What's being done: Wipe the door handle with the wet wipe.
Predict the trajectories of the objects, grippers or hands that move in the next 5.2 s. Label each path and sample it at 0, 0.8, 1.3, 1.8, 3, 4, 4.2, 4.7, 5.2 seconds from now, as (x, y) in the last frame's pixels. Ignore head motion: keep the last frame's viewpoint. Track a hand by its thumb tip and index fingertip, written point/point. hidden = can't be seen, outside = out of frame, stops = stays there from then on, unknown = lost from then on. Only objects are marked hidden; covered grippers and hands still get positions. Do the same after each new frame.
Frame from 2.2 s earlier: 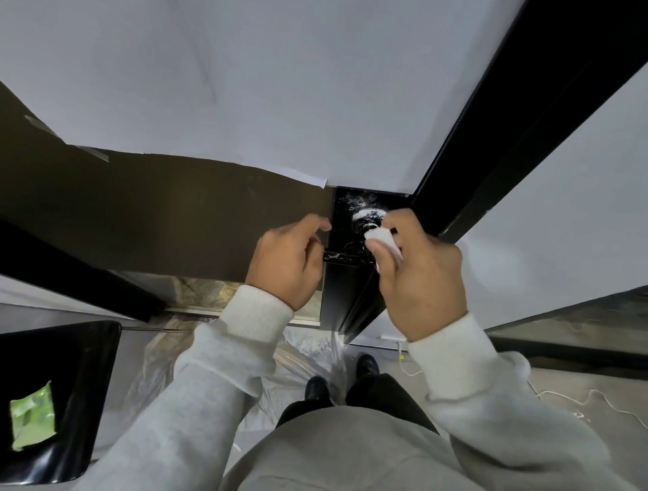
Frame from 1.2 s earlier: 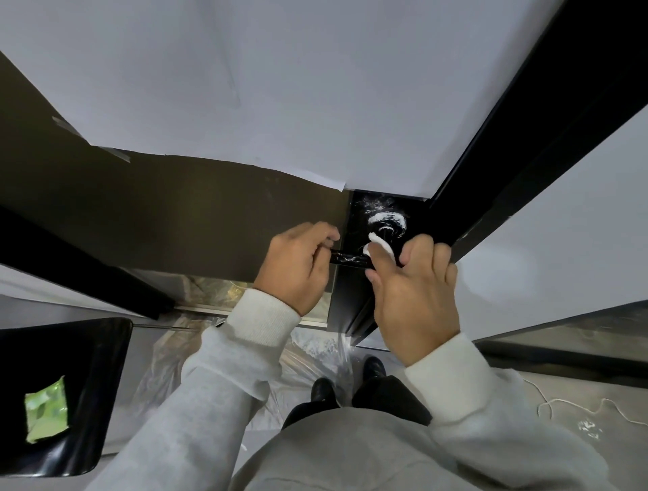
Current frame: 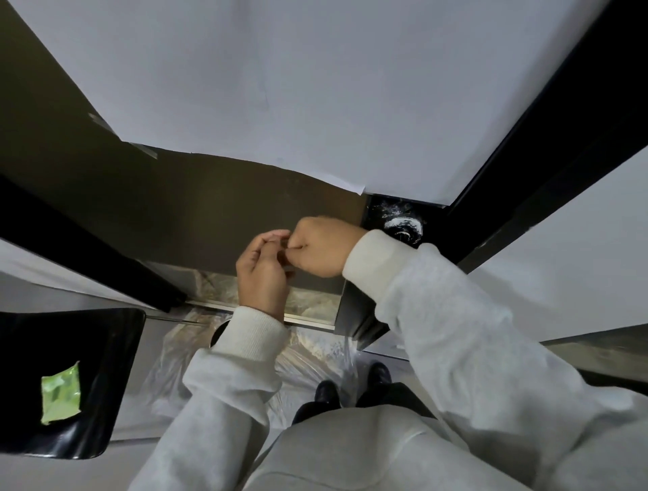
white wet wipe: hidden (336, 247) (390, 268) (411, 242) (390, 242) (393, 241) (391, 245) (407, 259) (402, 240)
left hand: (275, 242)/(293, 234) (318, 234)/(326, 228) (342, 242)/(340, 254) (370, 255)/(372, 260) (371, 254)/(369, 265) (372, 253)/(369, 262) (372, 253)/(370, 263) (372, 253)/(373, 260) (372, 252)/(373, 259)
right hand: (292, 250)/(312, 265) (339, 266)/(341, 246) (400, 269)/(402, 259) (398, 242)/(381, 243) (393, 231)/(391, 261) (395, 232)/(400, 259) (400, 242)/(399, 245) (403, 268)/(388, 262) (397, 235)/(397, 239)

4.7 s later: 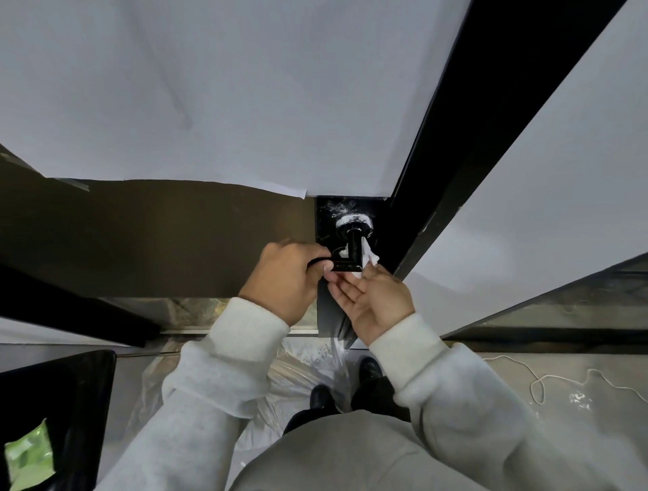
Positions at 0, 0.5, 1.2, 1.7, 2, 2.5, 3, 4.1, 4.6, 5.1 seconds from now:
white wet wipe: (366, 255) (357, 238) (348, 241) (361, 263) (362, 243) (371, 222) (367, 216) (349, 215) (360, 236) (339, 246)
right hand: (363, 264)/(348, 261) (352, 234)/(352, 237) (342, 232)/(352, 253) (354, 264)/(349, 261) (372, 236)/(357, 240) (369, 230)/(373, 221) (364, 228)/(361, 214) (346, 249)/(347, 237) (360, 245)/(354, 236) (357, 250)/(353, 242)

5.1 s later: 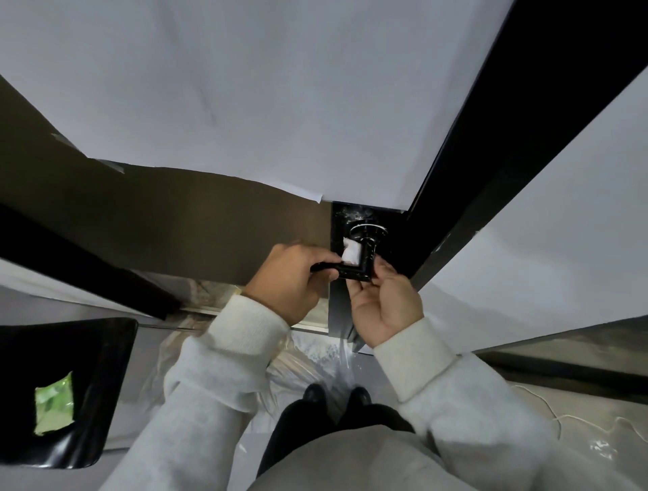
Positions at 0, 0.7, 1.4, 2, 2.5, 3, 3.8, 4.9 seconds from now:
white wet wipe: (351, 251) (371, 248) (377, 247) (374, 242) (367, 253) (371, 240) (384, 237) (354, 211)
left hand: (336, 266)/(347, 261) (332, 268)/(342, 264) (332, 268)/(347, 265) (334, 266)/(345, 266) (331, 268)/(346, 258) (321, 270)/(333, 276) (335, 267)/(344, 262) (324, 268)/(333, 274)
right hand: (369, 258)/(366, 250) (382, 238)/(375, 257) (372, 243)/(359, 244) (363, 239)/(354, 247) (354, 241)/(355, 248) (357, 245)/(365, 259) (383, 239)/(386, 242) (369, 215)/(363, 213)

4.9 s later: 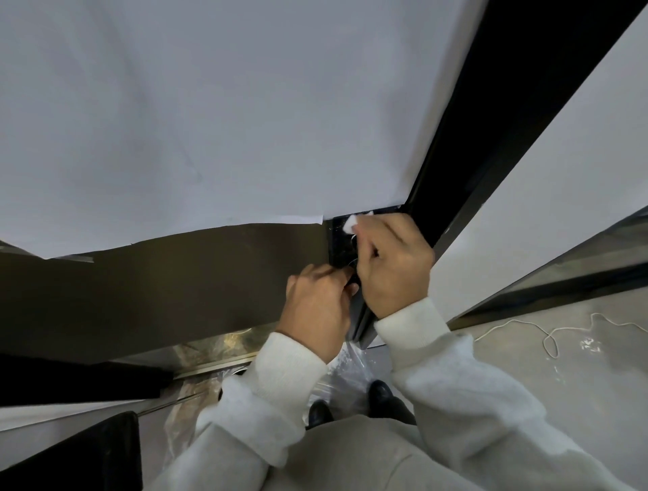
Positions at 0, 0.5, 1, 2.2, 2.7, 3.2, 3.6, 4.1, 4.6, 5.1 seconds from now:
white wet wipe: (353, 224) (328, 235) (342, 242) (350, 257) (362, 237) (374, 235) (366, 226) (354, 233) (383, 235) (343, 245)
left hand: (340, 287)/(350, 289) (346, 284)/(328, 293) (347, 282)/(331, 280) (347, 279)/(333, 277) (348, 280)/(336, 280) (346, 281)/(336, 276) (344, 281)/(327, 297) (344, 280)/(335, 275) (345, 277)/(336, 282) (344, 280)/(332, 281)
right hand: (369, 223)/(362, 223) (343, 234)/(336, 235) (357, 237)/(354, 242) (348, 263)/(357, 258) (368, 245)/(366, 233) (362, 240)/(385, 238) (370, 234)/(380, 235) (366, 245)/(366, 244) (384, 234)/(383, 229) (351, 247)/(352, 249)

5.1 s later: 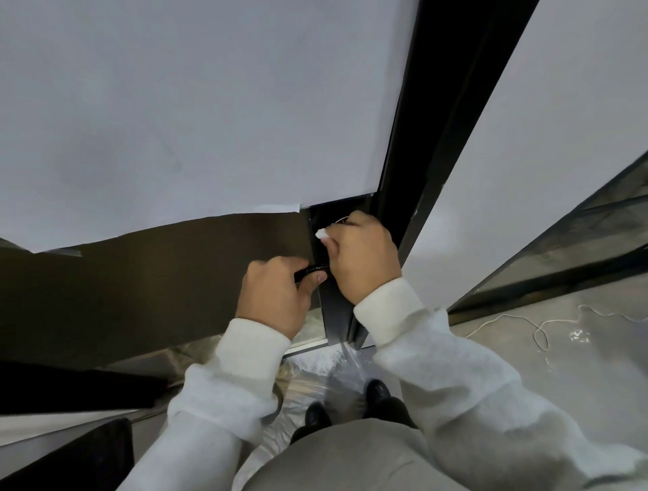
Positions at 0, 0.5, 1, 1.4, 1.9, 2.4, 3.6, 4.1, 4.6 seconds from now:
white wet wipe: (323, 234) (333, 228) (346, 232) (337, 231) (339, 229) (336, 223) (345, 245) (355, 272) (317, 287)
left hand: (323, 264)/(313, 268) (322, 263)/(311, 270) (323, 265)/(315, 256) (323, 266)/(314, 268) (322, 265)/(316, 265) (326, 267)/(316, 273) (320, 271)/(319, 270) (322, 267)/(323, 266) (264, 267)/(271, 272)
right hand: (330, 235)/(332, 238) (343, 212)/(340, 210) (352, 227)/(357, 215) (334, 223)/(344, 223) (333, 229)/(345, 226) (349, 215)/(348, 228) (332, 244)/(333, 242) (353, 274)/(352, 279) (318, 292)/(316, 298)

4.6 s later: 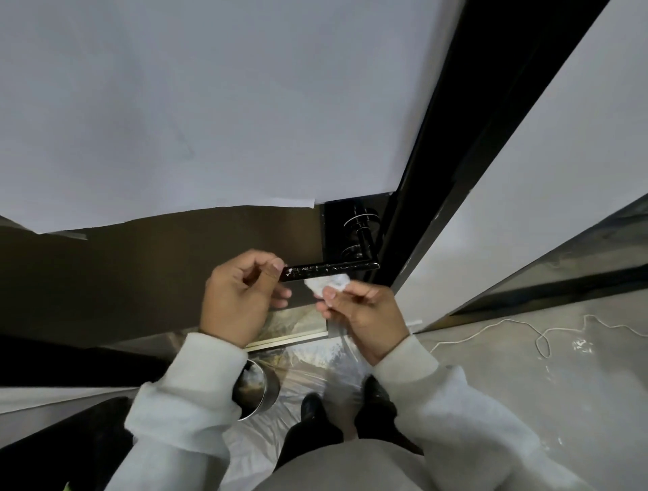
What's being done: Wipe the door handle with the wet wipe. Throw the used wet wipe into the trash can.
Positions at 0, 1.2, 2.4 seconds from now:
white wet wipe: (327, 284) (347, 270) (221, 386)
left hand: (275, 261)/(282, 268) (299, 276)/(276, 258) (221, 388)/(220, 387)
right hand: (328, 290)/(326, 296) (347, 275)/(346, 277) (236, 381)/(227, 382)

